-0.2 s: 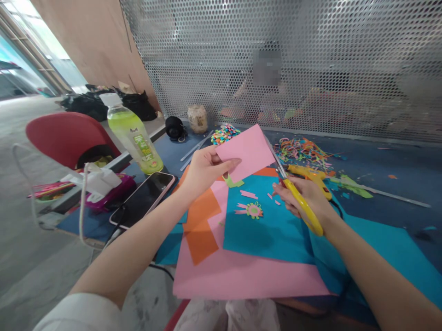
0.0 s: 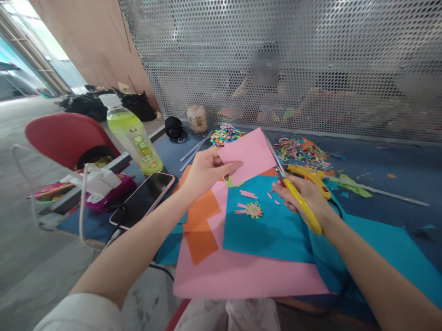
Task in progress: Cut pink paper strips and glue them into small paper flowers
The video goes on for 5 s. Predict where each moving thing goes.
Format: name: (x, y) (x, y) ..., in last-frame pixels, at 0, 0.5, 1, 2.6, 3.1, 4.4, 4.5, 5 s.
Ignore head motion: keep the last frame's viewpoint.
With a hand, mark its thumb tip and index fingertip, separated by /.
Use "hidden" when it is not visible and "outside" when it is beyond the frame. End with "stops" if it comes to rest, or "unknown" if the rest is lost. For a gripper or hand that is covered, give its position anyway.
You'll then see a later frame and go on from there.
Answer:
small pink paper sheet: (247, 156) (249, 157) (249, 158) (243, 157) (234, 145) (237, 148) stops
left hand: (243, 166)/(235, 163) (244, 166)/(237, 166) (243, 166)/(237, 165) (241, 164)/(237, 160) (232, 153)/(228, 150) (236, 156)/(230, 153) stops
right hand: (269, 188)/(281, 193) (269, 189)/(281, 194) (269, 188)/(285, 196) (277, 173)/(285, 185) (266, 188)/(274, 196) (266, 187)/(275, 197) stops

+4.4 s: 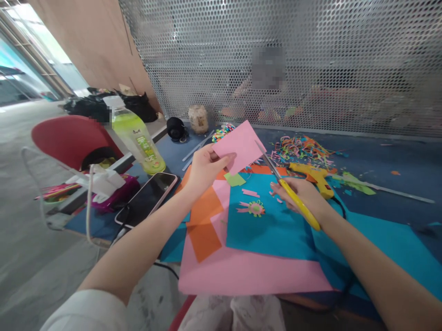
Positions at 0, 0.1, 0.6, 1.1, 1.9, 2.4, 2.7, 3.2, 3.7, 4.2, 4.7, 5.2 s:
small pink paper sheet: (239, 147) (238, 147) (241, 148) (245, 150) (247, 153) (252, 156) (256, 158) (256, 159) (258, 161) (261, 164) (242, 194) (216, 206)
left hand: (238, 155)/(232, 152) (238, 155)/(232, 152) (239, 157)/(234, 152) (241, 157)/(236, 155) (243, 161)/(238, 155) (246, 164)/(241, 158) (247, 167)/(242, 163) (248, 168)/(243, 164) (249, 169)/(241, 166) (252, 171)/(244, 167) (237, 189)/(231, 191) (225, 176)/(213, 178)

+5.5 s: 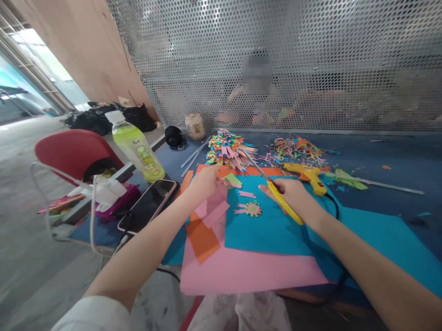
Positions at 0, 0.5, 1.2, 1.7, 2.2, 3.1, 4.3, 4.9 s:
pink paper strip: hidden (239, 177) (255, 185) (253, 182) (242, 164) (243, 166) (245, 170) (247, 172)
left hand: (222, 181)/(221, 172) (233, 175)/(233, 173) (249, 180)/(246, 180) (253, 182)/(250, 185) (238, 161)/(236, 167) (241, 163)/(237, 169) (244, 167)/(239, 174) (244, 169)/(240, 177)
right hand: (259, 187)/(273, 198) (260, 189)/(271, 195) (257, 194)/(265, 187) (255, 195)/(265, 189) (254, 196)/(261, 197) (252, 198)/(266, 201) stops

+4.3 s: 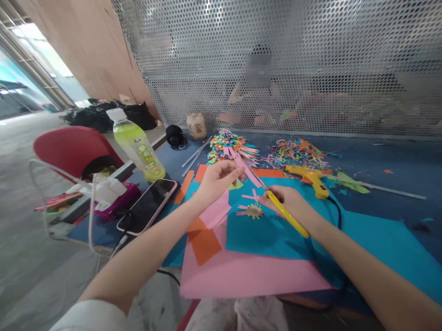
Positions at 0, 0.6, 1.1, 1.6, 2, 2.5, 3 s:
pink paper strip: (248, 171) (250, 173) (251, 175) (247, 173) (245, 173) (254, 198) (251, 196)
left hand: (246, 169)/(241, 176) (247, 170)/(242, 178) (250, 172)/(243, 180) (247, 171)/(240, 174) (246, 175)/(242, 174) (246, 196)/(255, 200) (244, 203)/(253, 203)
right hand: (256, 198)/(268, 204) (257, 199)/(270, 204) (256, 197)/(271, 206) (262, 188)/(275, 199) (259, 192)/(273, 199) (258, 194)/(262, 188) (255, 197)/(264, 191)

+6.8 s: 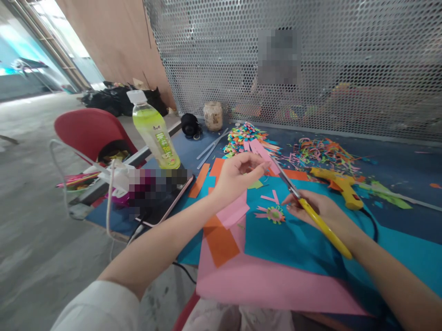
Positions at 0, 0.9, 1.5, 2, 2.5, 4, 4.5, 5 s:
pink paper strip: (266, 158) (265, 158) (266, 159) (267, 160) (271, 164) (273, 167) (277, 172) (281, 179)
left hand: (273, 163)/(264, 169) (275, 164)/(265, 170) (273, 165)/(265, 169) (271, 164)/(264, 171) (276, 168)/(268, 175) (274, 164)/(263, 172) (278, 169)/(266, 175) (283, 174)/(270, 180)
right hand: (284, 208)/(286, 206) (284, 208)/(290, 210) (284, 208)/(295, 213) (283, 207)/(295, 214) (283, 206)/(295, 214) (281, 206)/(293, 214) (281, 205)/(294, 214) (281, 206)/(297, 214)

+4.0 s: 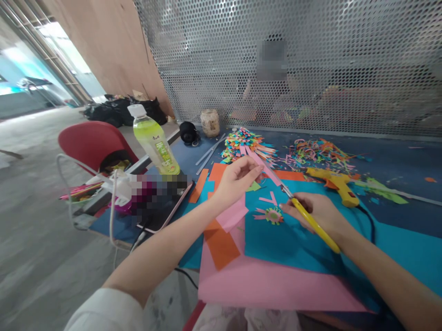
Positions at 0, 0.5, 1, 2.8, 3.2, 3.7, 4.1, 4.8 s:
pink paper strip: (267, 169) (270, 174) (274, 180) (253, 163) (259, 165) (265, 172) (266, 171) (253, 196)
left hand: (266, 166)/(258, 174) (270, 171)/(261, 177) (275, 176)/(265, 182) (261, 169)/(259, 157) (262, 173)/(251, 149) (265, 182)/(259, 151) (266, 182)/(258, 152) (261, 191)/(261, 183)
right hand: (277, 206)/(291, 214) (277, 206)/(291, 214) (277, 206)/(294, 213) (285, 197)/(299, 204) (284, 203)/(296, 206) (290, 201)/(297, 209) (288, 201)/(296, 207) (286, 199)/(296, 205)

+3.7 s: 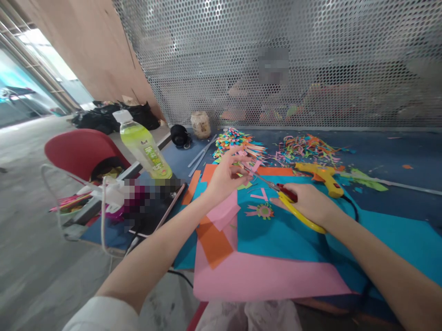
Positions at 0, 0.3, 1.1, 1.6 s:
yellow-handled scissors: (282, 194) (282, 193) (284, 192) (290, 189)
pink paper strip: (253, 169) (254, 168) (244, 194) hidden
left hand: (254, 179)/(246, 149) (254, 178)/(245, 150) (251, 188)/(251, 181) (254, 188)/(253, 173)
right hand: (279, 196)/(287, 203) (278, 196)/(286, 201) (276, 194)/(286, 199) (282, 184)/(291, 188)

